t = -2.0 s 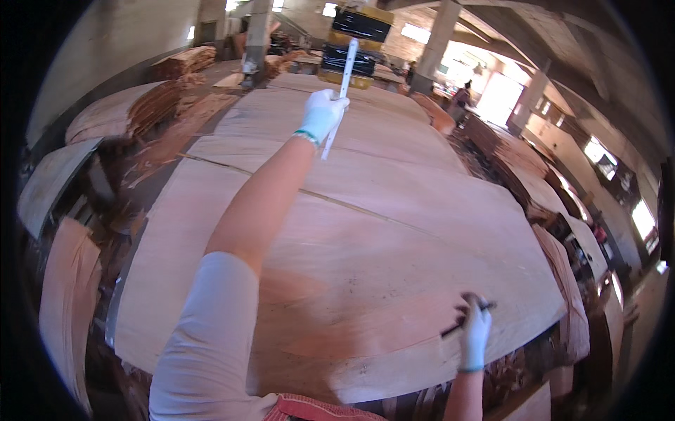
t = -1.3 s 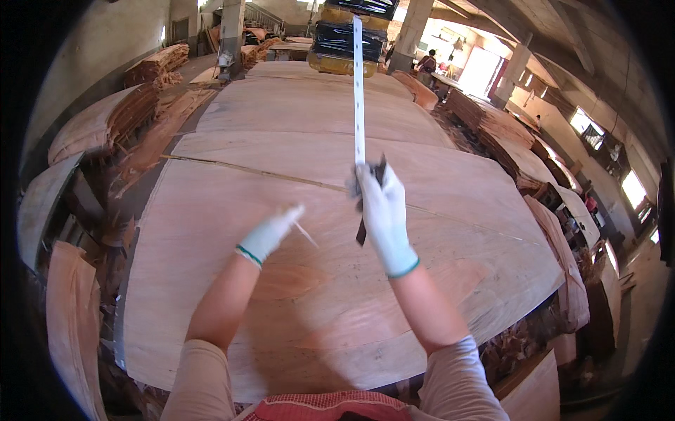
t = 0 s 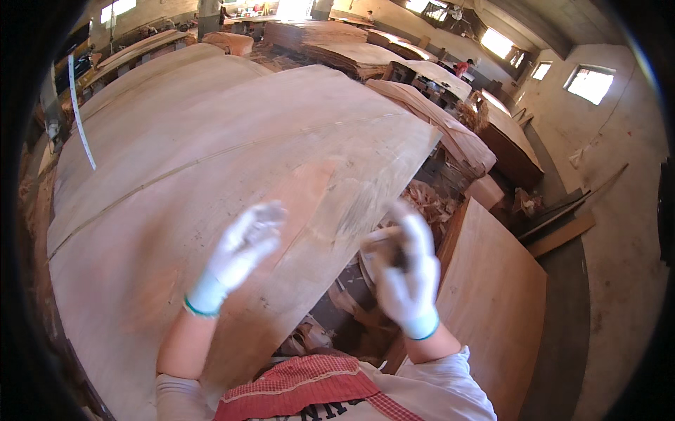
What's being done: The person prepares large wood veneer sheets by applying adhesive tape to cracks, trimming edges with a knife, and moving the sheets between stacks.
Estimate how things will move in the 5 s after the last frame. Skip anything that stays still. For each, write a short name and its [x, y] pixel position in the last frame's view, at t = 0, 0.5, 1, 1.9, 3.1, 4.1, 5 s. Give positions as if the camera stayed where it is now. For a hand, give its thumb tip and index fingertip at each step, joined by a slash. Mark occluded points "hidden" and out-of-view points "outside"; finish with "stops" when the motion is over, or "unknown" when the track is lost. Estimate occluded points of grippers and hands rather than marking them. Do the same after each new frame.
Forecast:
white perforated tape strip: hidden [254, 324] [217, 348] [241, 308] [154, 326] hidden hidden
black utility knife: [394, 250] [282, 323] [256, 356] [255, 302] [184, 337] [200, 251] [285, 256]
left hand: [270, 239]/[272, 212] [240, 321]/[241, 318] [190, 335]/[187, 335] [234, 326]/[229, 313] [125, 313]/[114, 307] [187, 268]/[185, 256] [238, 249]/[239, 239]
right hand: [384, 249]/[389, 207] [268, 325]/[272, 327] [236, 356]/[242, 357] [250, 310]/[251, 307] [162, 329]/[169, 332] [193, 257]/[204, 254] [266, 239]/[273, 244]

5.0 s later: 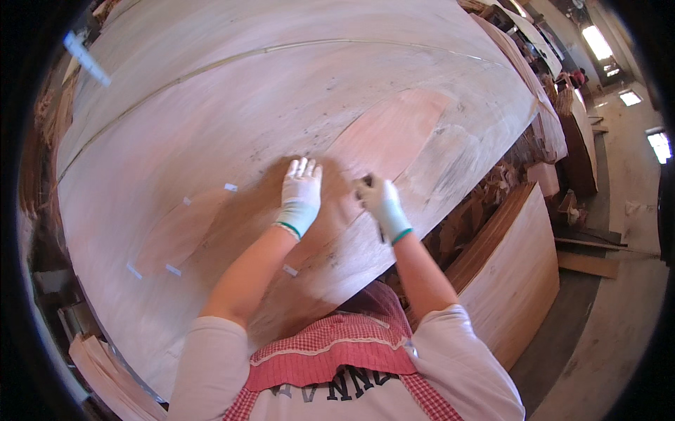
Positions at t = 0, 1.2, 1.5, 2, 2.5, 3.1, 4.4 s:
black utility knife: [374, 205] [410, 98] [453, 102] [484, 187] hidden hidden [267, 247]
large patched veneer sheet: [295, 184] [295, 184] [295, 184] [360, 153] [303, 202] [298, 192] [265, 215]
left hand: [315, 181]/[317, 166] [402, 107]/[404, 94] [432, 106]/[433, 92] [332, 137]/[323, 123] [275, 334]/[271, 327] [239, 337]/[242, 339] [185, 390]/[190, 380]
right hand: [358, 178]/[362, 185] [413, 98]/[417, 98] [440, 97]/[443, 106] [478, 178]/[479, 183] [464, 190]/[459, 193] [449, 227]/[447, 226] [272, 253]/[275, 242]

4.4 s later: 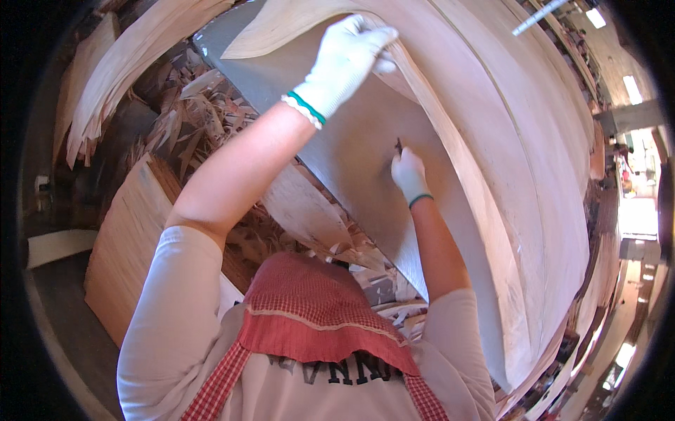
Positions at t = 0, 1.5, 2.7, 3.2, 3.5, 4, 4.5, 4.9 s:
black utility knife: [399, 148] [200, 49] [264, 10] [251, 1] [242, 7] outside hidden hidden
large patched veneer sheet: [464, 137] [265, 18] outside outside outside [411, 122] stops
long bamboo stick: [517, 132] [517, 132] [517, 132] [517, 132] [517, 132] [517, 132] outside outside
left hand: [395, 30]/[389, 39] [157, 195]/[162, 196] [197, 14]/[199, 19] outside outside outside outside outside
right hand: [395, 152]/[401, 156] [200, 52]/[204, 57] [259, 14]/[266, 11] [244, 4]/[248, 2] [243, 5]/[248, 8] outside unknown

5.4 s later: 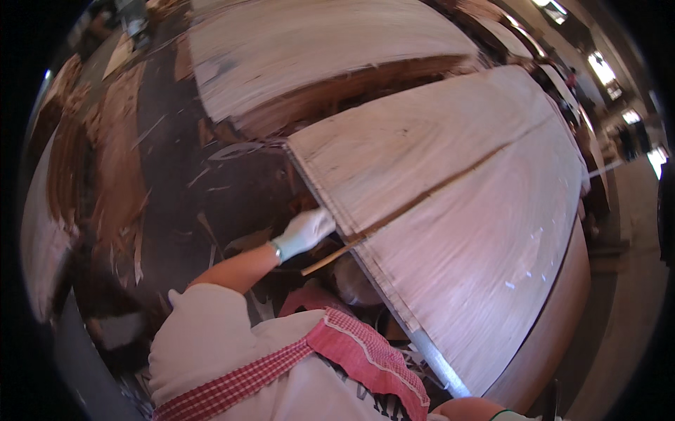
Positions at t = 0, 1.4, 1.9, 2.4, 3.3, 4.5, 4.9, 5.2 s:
black utility knife: [553, 400] [429, 310] [424, 298] [426, 302] [436, 351] [431, 340] [412, 283] [417, 280]
large patched veneer sheet: [485, 226] [499, 220] [485, 218] [484, 222] [461, 234] [464, 238] [490, 217] [500, 231]
long bamboo stick: [448, 182] [481, 169] [447, 204] [447, 204] [447, 204] [409, 185] [460, 163] [497, 204]
left hand: [332, 222]/[324, 222] [346, 278]/[344, 285] [327, 207]/[323, 207] [410, 346]/[421, 343] [380, 327]/[389, 329] [340, 248]/[338, 251] [357, 245]/[352, 252] [388, 283]/[379, 287]

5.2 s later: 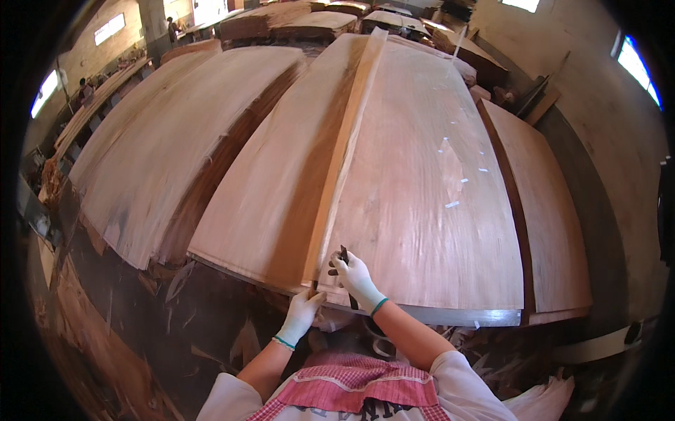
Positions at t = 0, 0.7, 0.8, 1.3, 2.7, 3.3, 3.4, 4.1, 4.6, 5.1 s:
black utility knife: [348, 274] [524, 275] [545, 272] [588, 284] [610, 284] [603, 284] [603, 284] [591, 294] [582, 297] [583, 298]
large patched veneer sheet: [411, 174] [501, 210] [516, 211] [550, 214] [585, 247] [573, 260] [572, 262] [557, 268] [558, 283] [562, 282]
long bamboo stick: [346, 163] [536, 233] [553, 229] [588, 239] [606, 256] [605, 302] [605, 302] [590, 273] [583, 277] [584, 276]
left hand: [325, 294]/[323, 303] [498, 319]/[491, 307] [487, 312]/[481, 304] [504, 294]/[499, 289] [544, 292]/[540, 291] [547, 300]/[544, 301] [546, 301]/[543, 301] [536, 309]/[536, 312] [532, 311]/[529, 315] [539, 310]/[536, 314]
right hand: [334, 256]/[333, 258] [524, 254]/[521, 260] [544, 252]/[540, 255] [587, 271]/[585, 276] [607, 283]/[607, 284] [602, 282]/[603, 281] [602, 283]/[603, 282] [589, 293]/[590, 292] [581, 297]/[582, 298] [581, 299]/[583, 299]

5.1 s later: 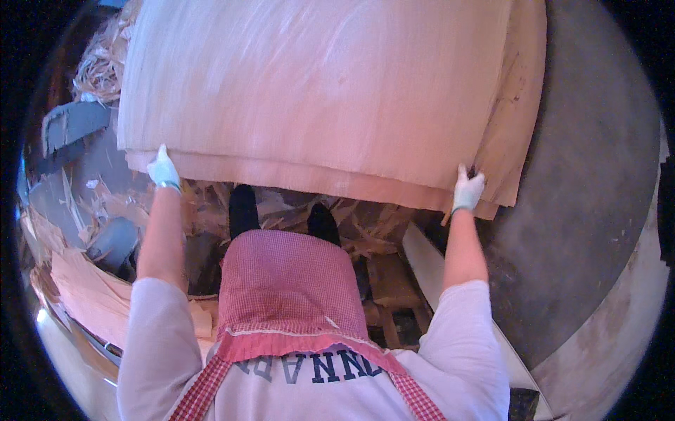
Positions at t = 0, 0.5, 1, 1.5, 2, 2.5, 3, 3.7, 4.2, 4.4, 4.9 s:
black utility knife: [474, 173] hidden hidden hidden [406, 206] [136, 222] [83, 188] hidden hidden hidden hidden
large patched veneer sheet: [332, 68] [363, 0] outside outside stops
long bamboo stick: [496, 105] [504, 94] [546, 143] [591, 63] outside [76, 154] [64, 201] hidden hidden hidden hidden
left hand: [165, 145]/[167, 151] [285, 179]/[284, 151] [279, 173]/[280, 145] [270, 202]/[257, 187] [296, 209]/[297, 194] [144, 298]/[148, 298] [97, 294]/[98, 294] [42, 287]/[43, 288] unknown
right hand: [460, 166]/[475, 173] [462, 212]/[466, 217] [513, 237]/[516, 243] [550, 182]/[547, 191] [393, 194]/[389, 209] [128, 225]/[139, 229] [79, 188]/[84, 192] unknown

